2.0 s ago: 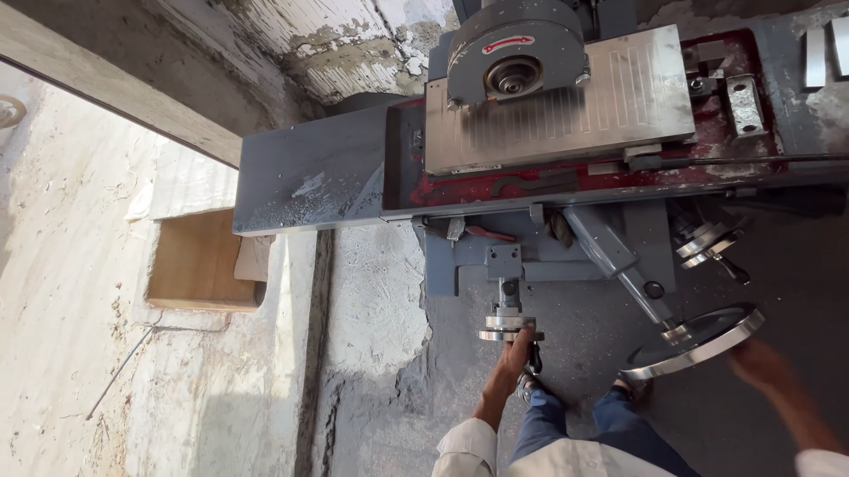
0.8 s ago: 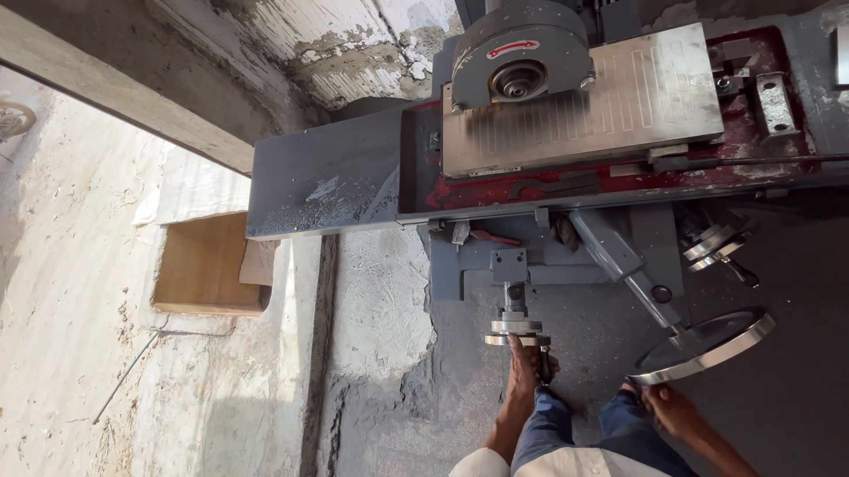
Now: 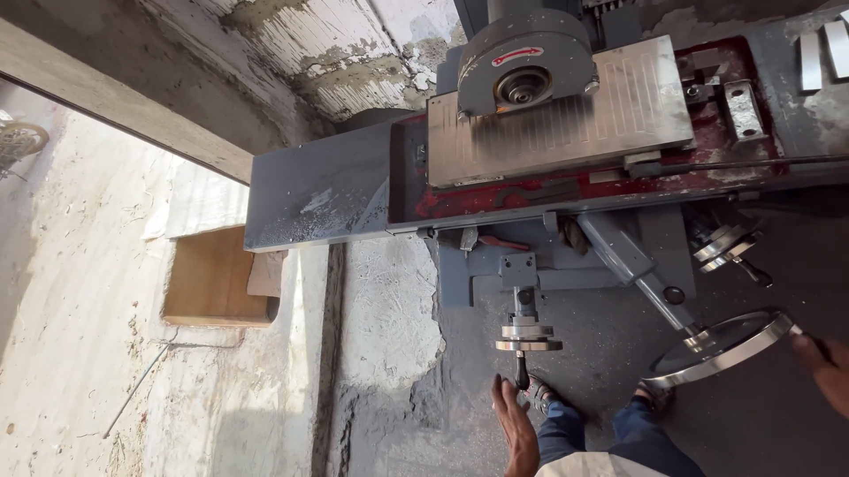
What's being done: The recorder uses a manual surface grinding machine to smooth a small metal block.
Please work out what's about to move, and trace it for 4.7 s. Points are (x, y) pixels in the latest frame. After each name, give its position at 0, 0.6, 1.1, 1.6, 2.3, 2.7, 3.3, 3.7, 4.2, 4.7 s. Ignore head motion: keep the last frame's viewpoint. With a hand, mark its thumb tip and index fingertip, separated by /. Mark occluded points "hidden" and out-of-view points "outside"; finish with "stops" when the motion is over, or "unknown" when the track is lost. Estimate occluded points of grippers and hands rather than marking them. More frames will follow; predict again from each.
left hand: (506, 384)/(494, 375) (509, 362)/(496, 347) (538, 371)/(489, 346) (552, 369)/(530, 348) (530, 338)/(553, 353) (522, 332)/(550, 349) (486, 344)/(550, 353) (503, 336)/(552, 349) (482, 342)/(515, 349) (512, 360)/(487, 338)
right hand: (788, 346)/(796, 362) (693, 400)/(692, 405) (672, 396)/(675, 409) (673, 400)/(670, 384) (660, 390)/(663, 416) (751, 330)/(757, 337) (663, 393)/(666, 387) (731, 371)/(721, 393) (718, 372)/(714, 392) (661, 398)/(663, 419)

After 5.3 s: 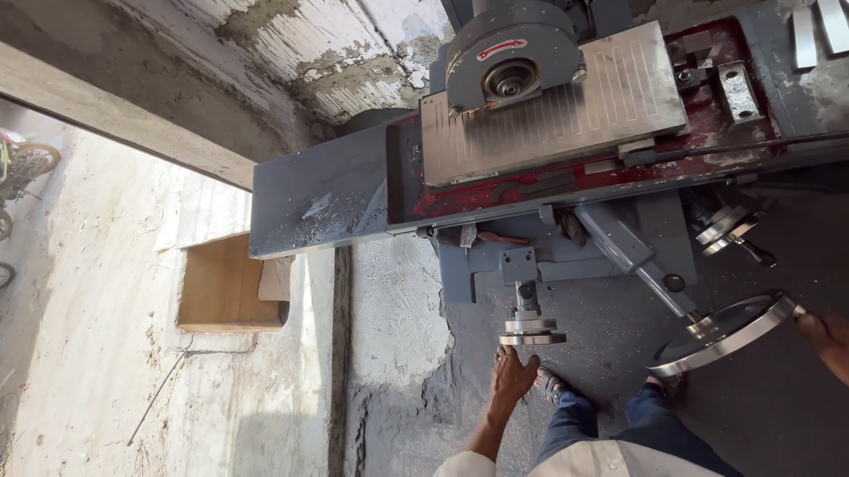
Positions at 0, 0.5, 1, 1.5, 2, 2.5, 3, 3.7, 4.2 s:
left hand: (538, 360)/(510, 349) (579, 336)/(527, 338) (567, 331)/(522, 342) (523, 334)/(552, 347) (516, 335)/(558, 351) (520, 360)/(489, 342) (510, 358)/(505, 349) (585, 349)/(524, 350) (555, 335)/(554, 340)
right hand: (790, 325)/(786, 336) (675, 381)/(677, 403) (675, 376)/(676, 375) (700, 367)/(704, 363) (667, 378)/(668, 402) (796, 340)/(795, 345) (704, 410)/(707, 418) (702, 391)/(701, 413) (788, 353)/(789, 380)

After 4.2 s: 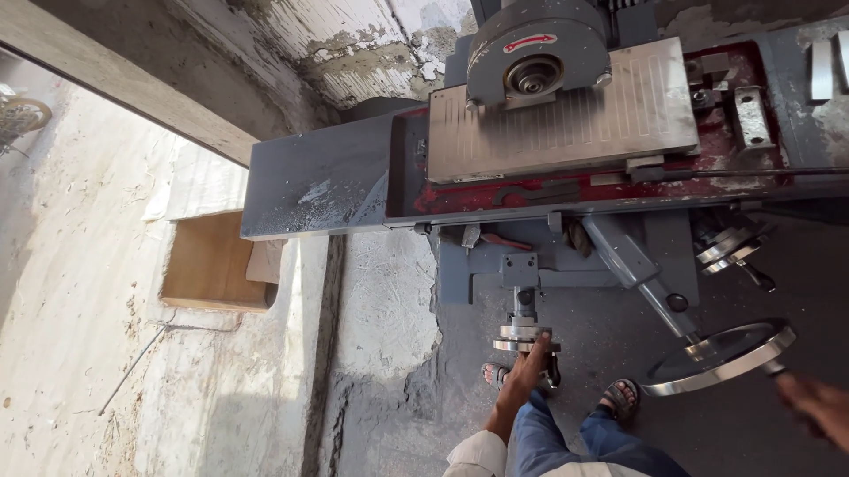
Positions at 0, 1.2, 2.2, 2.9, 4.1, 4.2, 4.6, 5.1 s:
large chrome-rimmed handwheel: (719, 356) (718, 359) (713, 359) (713, 357) (721, 368) (715, 369) (718, 368) (734, 370)
left hand: (544, 337)/(541, 343) (523, 366)/(489, 348) (561, 343)/(549, 350) (507, 343)/(553, 354) (529, 374)/(483, 348) (531, 375)/(482, 351) (560, 367)/(539, 348) (577, 346)/(524, 355)
right hand: (769, 373)/(766, 399) (742, 392)/(734, 412) (665, 397)/(667, 409) (769, 354)/(778, 365) (678, 405)/(678, 405) (667, 417)/(663, 436) (670, 435)/(670, 424) (703, 415)/(697, 438)

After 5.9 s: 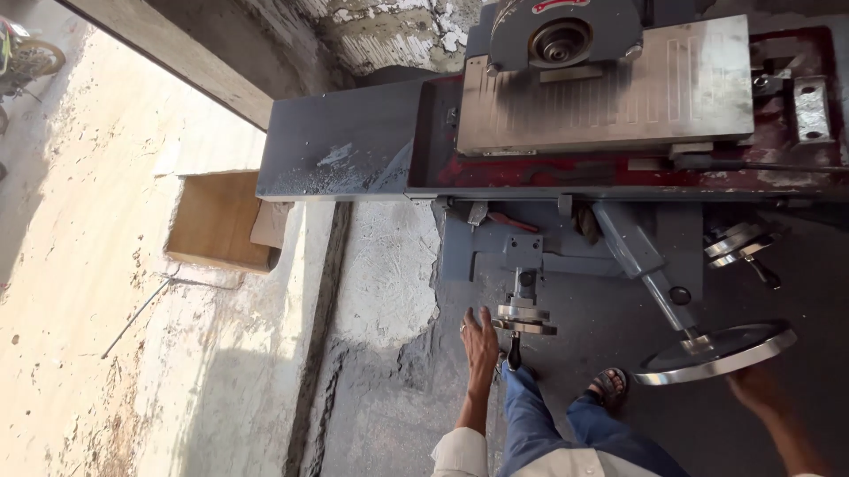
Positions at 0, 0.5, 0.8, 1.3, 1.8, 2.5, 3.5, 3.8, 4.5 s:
large chrome-rimmed handwheel: (715, 352) (699, 342) (701, 346) (729, 351) (706, 346) (697, 344) (697, 337) (705, 331) (717, 328)
paintbrush with red handle: (490, 216) (490, 216) (490, 216) (446, 222) (496, 233) (472, 211) (472, 213) (453, 248) (572, 227)
left hand: (484, 308)/(467, 310) (493, 298)/(475, 295) (484, 261)/(485, 249) (453, 237)/(464, 223) (486, 239)/(482, 232) (479, 216)/(474, 217) (474, 219)/(469, 221) (459, 241)/(453, 244) (582, 239)/(574, 233)
right hand: (725, 366)/(731, 369) (767, 343)/(770, 361) (640, 384)/(641, 390) (796, 374)/(809, 398) (706, 329)/(722, 317) (709, 330)/(728, 332) (710, 326)/(723, 329) (716, 316)/(730, 319) (718, 314)/(728, 311)

